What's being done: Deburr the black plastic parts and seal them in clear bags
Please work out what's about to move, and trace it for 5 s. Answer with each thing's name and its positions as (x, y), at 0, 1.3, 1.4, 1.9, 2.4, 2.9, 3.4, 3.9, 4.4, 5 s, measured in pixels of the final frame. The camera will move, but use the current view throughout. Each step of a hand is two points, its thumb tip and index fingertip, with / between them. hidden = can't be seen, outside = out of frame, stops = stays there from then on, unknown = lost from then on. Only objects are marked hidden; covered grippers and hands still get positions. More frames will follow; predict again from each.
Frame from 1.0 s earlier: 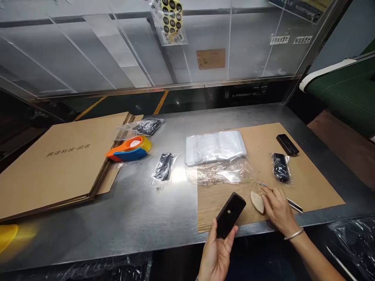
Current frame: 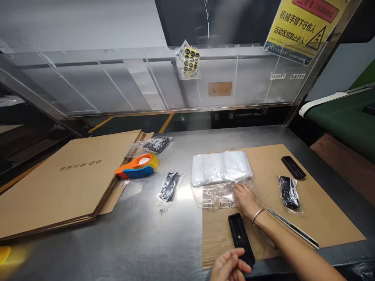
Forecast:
black plastic housing: (241, 239) (241, 239) (241, 239) (241, 239) (241, 239) (241, 239) (241, 239) (241, 239) (250, 248) (241, 275)
small clear plastic bag: (221, 195) (225, 195) (225, 196) (232, 226) (235, 247) (245, 230) (228, 226) (223, 232) (219, 230) (220, 230)
right hand: (235, 194)/(233, 198) (246, 188)/(248, 197) (247, 191)/(249, 199) (242, 238)/(232, 230) (246, 236)/(246, 243) (239, 250)/(247, 252) (241, 248)/(237, 253) (243, 237)/(233, 235) (256, 251)/(259, 263) (250, 270)/(251, 279)

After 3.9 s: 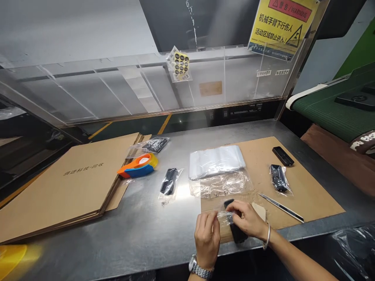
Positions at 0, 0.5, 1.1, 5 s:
black plastic housing: (236, 222) (240, 221) (233, 243) (247, 214)
left hand: (216, 219)/(220, 213) (213, 226)/(215, 220) (218, 237)/(216, 226) (216, 214)/(227, 200)
right hand: (235, 215)/(227, 214) (248, 227)/(251, 237) (243, 243)/(244, 251) (251, 234)/(242, 213)

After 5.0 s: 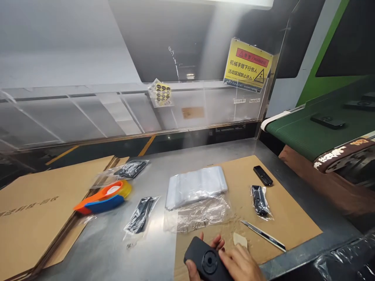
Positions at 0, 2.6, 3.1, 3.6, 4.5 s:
black plastic housing: (208, 261) outside outside outside outside
beige wedge-shaped pad: (240, 241) outside outside outside outside
left hand: (187, 257)/(203, 234) outside unknown
right hand: (227, 279)/(218, 252) outside/(220, 274) outside outside outside

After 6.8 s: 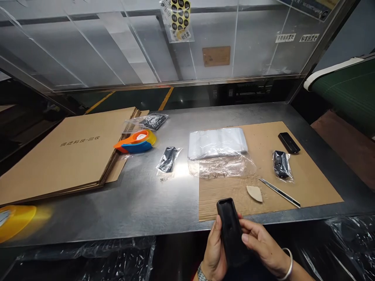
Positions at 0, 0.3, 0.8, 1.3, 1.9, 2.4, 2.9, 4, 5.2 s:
black plastic housing: (232, 233) (224, 226) (217, 224) (208, 220) (206, 220) (204, 220) (197, 221) (201, 223) (201, 225)
slim utility knife: (281, 193) (276, 190) (269, 204) (236, 261) (235, 257) (235, 257) (232, 253) (245, 233) (253, 241)
left hand: (220, 214)/(236, 214) (214, 211)/(229, 211) (205, 209)/(222, 207) (192, 209)/(213, 205) (189, 213)/(209, 205) (186, 217)/(206, 206) (178, 228)/(195, 208) (183, 216)/(201, 206) (183, 219)/(201, 208)
right hand: (241, 233)/(230, 228) (268, 193)/(267, 188) (266, 205)/(263, 201) (230, 256)/(245, 275) (230, 254)/(244, 274) (229, 254)/(243, 274) (234, 256)/(231, 261) (245, 235)/(232, 221) (247, 244)/(233, 231)

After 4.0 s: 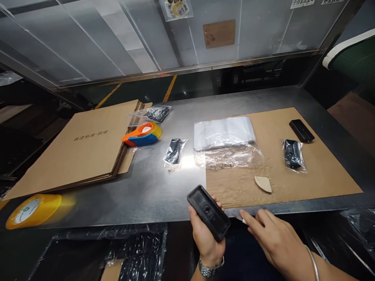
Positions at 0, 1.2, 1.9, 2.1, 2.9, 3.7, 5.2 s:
black plastic housing: (209, 213) (209, 215) (212, 215) (212, 215) (241, 224) (246, 243) hidden
slim utility knife: (258, 226) (266, 235) (260, 234) (261, 252) (250, 236) (267, 198) (257, 231)
left hand: (192, 206)/(209, 197) (191, 209)/(209, 199) (196, 207)/(214, 200) (195, 210)/(215, 200) (232, 206)/(248, 216) (236, 213)/(260, 239) unknown
right hand: (255, 226)/(241, 212) (258, 235)/(243, 221) (252, 230)/(250, 235) (245, 239)/(250, 262) (239, 241)/(251, 244) (252, 206)/(252, 208) (251, 253)/(245, 219)

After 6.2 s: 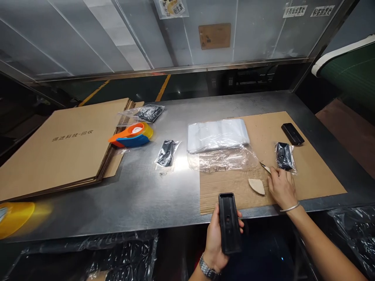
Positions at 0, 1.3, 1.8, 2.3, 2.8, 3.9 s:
black plastic housing: (230, 223) (233, 195) stops
slim utility knife: (274, 175) (281, 180) stops
small clear plastic bag: hidden (216, 161) (223, 163) (219, 171) (218, 187) (216, 185)
left hand: (222, 204)/(238, 210) (225, 166)/(223, 155) (222, 172)/(224, 172) (212, 173)/(210, 173) (206, 178)/(200, 176) (209, 193)/(209, 183)
right hand: (269, 177)/(268, 168) (228, 156)/(230, 164) (235, 172)/(238, 175) (239, 166)/(233, 159) (229, 180)/(224, 183) (217, 194)/(214, 197)

